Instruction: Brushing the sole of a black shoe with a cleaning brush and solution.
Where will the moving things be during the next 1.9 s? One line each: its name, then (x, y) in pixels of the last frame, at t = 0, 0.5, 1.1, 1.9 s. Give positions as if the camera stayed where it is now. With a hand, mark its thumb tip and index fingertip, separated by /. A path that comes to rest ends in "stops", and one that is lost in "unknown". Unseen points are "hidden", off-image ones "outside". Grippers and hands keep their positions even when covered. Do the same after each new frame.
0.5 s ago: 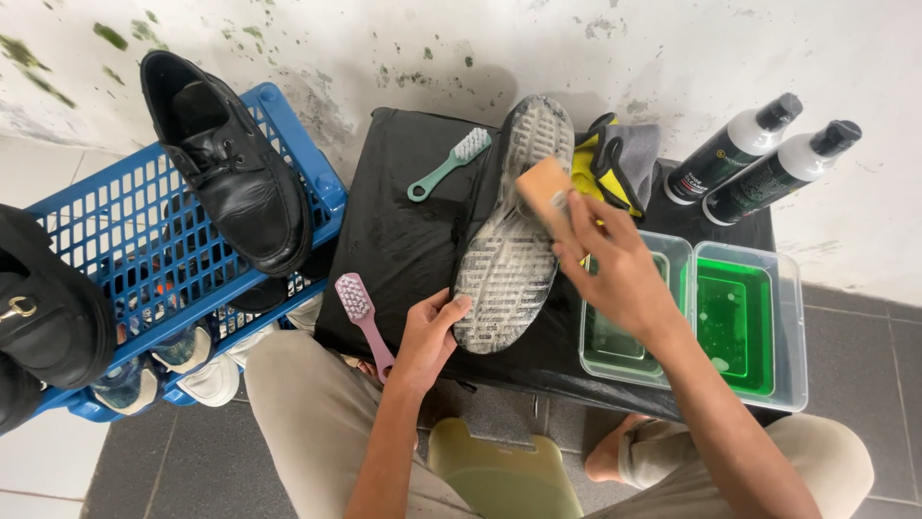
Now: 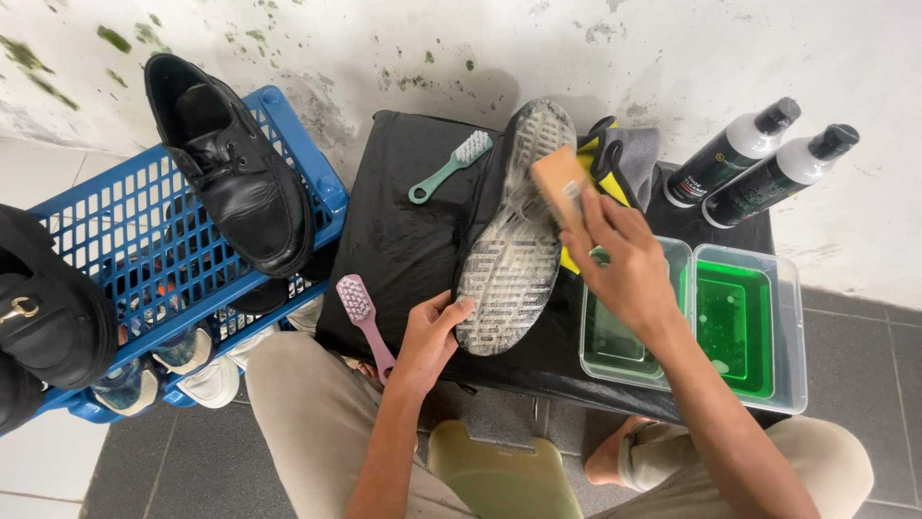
wooden cleaning brush: (568, 192) (560, 205) (539, 230) (576, 188)
right hand: (569, 228)/(584, 191) (567, 242)/(576, 201) (555, 265)/(553, 226) (571, 225)/(594, 189)

